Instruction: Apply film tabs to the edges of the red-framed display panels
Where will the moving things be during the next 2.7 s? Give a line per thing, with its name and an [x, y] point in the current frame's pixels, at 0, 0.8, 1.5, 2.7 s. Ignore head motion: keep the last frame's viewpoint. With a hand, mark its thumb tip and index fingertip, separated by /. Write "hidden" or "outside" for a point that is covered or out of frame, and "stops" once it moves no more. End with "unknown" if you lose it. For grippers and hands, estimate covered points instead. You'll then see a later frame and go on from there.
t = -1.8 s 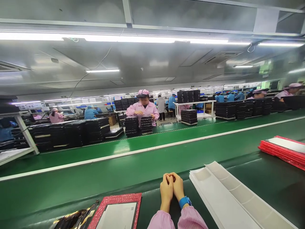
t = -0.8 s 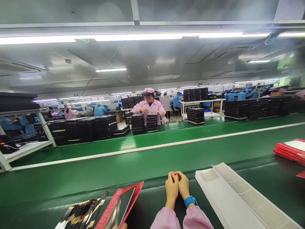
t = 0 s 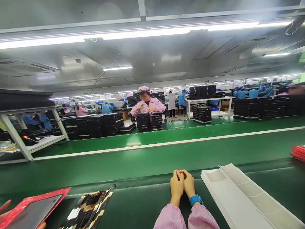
left hand: [181, 173]/[182, 174] [180, 173]/[182, 174] [181, 173]/[182, 173] [186, 177]/[185, 177]

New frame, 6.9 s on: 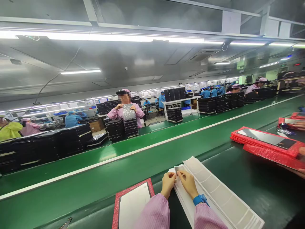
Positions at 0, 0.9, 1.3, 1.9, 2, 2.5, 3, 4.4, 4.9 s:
gray film tab: [179, 170] [183, 167] [195, 159] [146, 228] outside outside outside stops
left hand: [177, 173]/[177, 176] [174, 174]/[174, 179] [172, 171]/[172, 174] [144, 226]/outside outside outside outside outside outside
right hand: [178, 173]/[177, 173] [185, 165]/[185, 168] [197, 160]/[197, 161] outside outside/[150, 223] outside/[158, 228] outside outside outside

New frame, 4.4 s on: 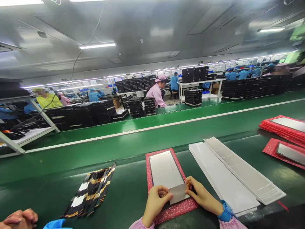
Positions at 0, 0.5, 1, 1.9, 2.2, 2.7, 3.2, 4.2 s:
left hand: [172, 195]/[170, 193] [172, 197]/[170, 195] [172, 197]/[169, 195] [169, 200]/[164, 182] [176, 206]/[176, 187] [177, 213]/[173, 194] [175, 224]/[168, 198] [159, 200]/[162, 185]
right hand: [188, 189]/[187, 188] [188, 189]/[188, 188] [188, 190]/[188, 188] [189, 190]/[187, 182] [181, 202]/[174, 185] [185, 211]/[186, 186] [174, 220]/[176, 195] [168, 228]/[166, 206]

